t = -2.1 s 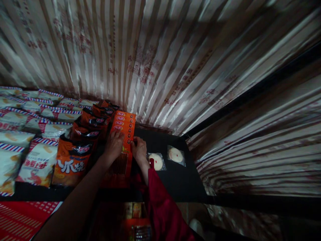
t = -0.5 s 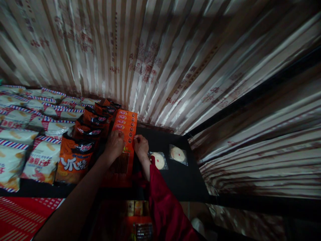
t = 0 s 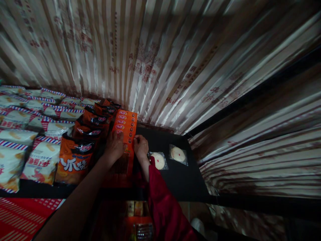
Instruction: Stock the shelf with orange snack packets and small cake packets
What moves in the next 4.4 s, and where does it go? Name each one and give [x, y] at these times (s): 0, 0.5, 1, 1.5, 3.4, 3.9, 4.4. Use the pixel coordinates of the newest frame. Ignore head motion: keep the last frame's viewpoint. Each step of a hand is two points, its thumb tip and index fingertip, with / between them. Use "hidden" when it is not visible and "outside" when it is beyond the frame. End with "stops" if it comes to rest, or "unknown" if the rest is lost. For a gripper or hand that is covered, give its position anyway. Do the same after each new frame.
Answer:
orange snack packet: [138, 224] [138, 224] [138, 224] [138, 224] outside outside outside
left hand: [125, 144]/[122, 133] [125, 144]/[122, 133] [124, 144]/[121, 133] [125, 144]/[121, 134] outside/[129, 230] unknown
right hand: [136, 139]/[135, 138] [138, 146]/[137, 141] [133, 145]/[134, 140] [133, 146]/[134, 138] outside/[131, 229] outside/[137, 222] outside/[141, 235]

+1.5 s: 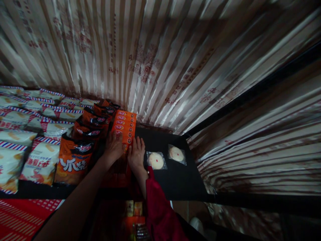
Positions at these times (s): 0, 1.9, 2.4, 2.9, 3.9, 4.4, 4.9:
orange snack packet: [134, 224] outside outside outside outside outside outside
left hand: [124, 144]/[121, 134] outside/[128, 230] unknown
right hand: [132, 146]/[134, 138] outside/[131, 229] outside/[136, 221] [141, 240]/[140, 234] [155, 236]/[154, 227] [155, 240]/[152, 229] outside

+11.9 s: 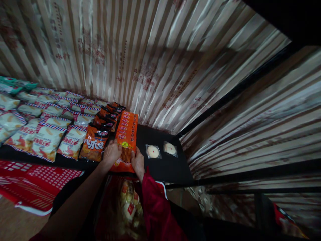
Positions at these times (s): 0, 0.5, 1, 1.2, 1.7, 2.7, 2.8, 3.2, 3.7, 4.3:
left hand: [119, 145]/[117, 139] [124, 147]/[122, 140] [129, 147]/[130, 140] [130, 147]/[133, 139] stops
right hand: [134, 150]/[134, 146] [134, 151]/[134, 147] [133, 151]/[135, 147] [133, 152]/[135, 147] [133, 152]/[135, 149] [133, 157]/[136, 151] [134, 155]/[137, 148] [133, 146]/[134, 140] stops

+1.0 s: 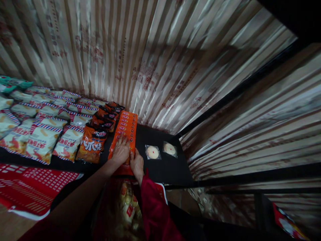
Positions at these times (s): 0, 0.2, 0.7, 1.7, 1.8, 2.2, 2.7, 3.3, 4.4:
right hand: [132, 152]/[134, 148] [132, 153]/[134, 148] [132, 153]/[134, 149] [132, 158]/[135, 152] [133, 156]/[136, 149] [132, 147]/[133, 140] stops

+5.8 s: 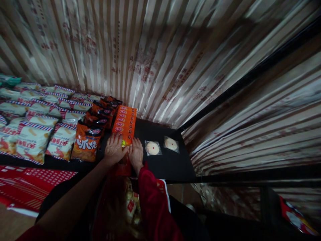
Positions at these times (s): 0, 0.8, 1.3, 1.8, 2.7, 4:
right hand: [132, 145]/[132, 139] [131, 150]/[132, 143] [123, 167]/[120, 165] [117, 173]/[112, 164] [137, 138]/[135, 135] [135, 133]/[132, 131]

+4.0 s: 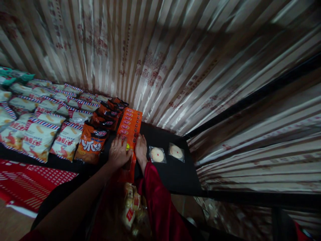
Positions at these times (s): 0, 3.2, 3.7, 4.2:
right hand: [140, 137]/[137, 134] [129, 234]/[125, 237] unknown

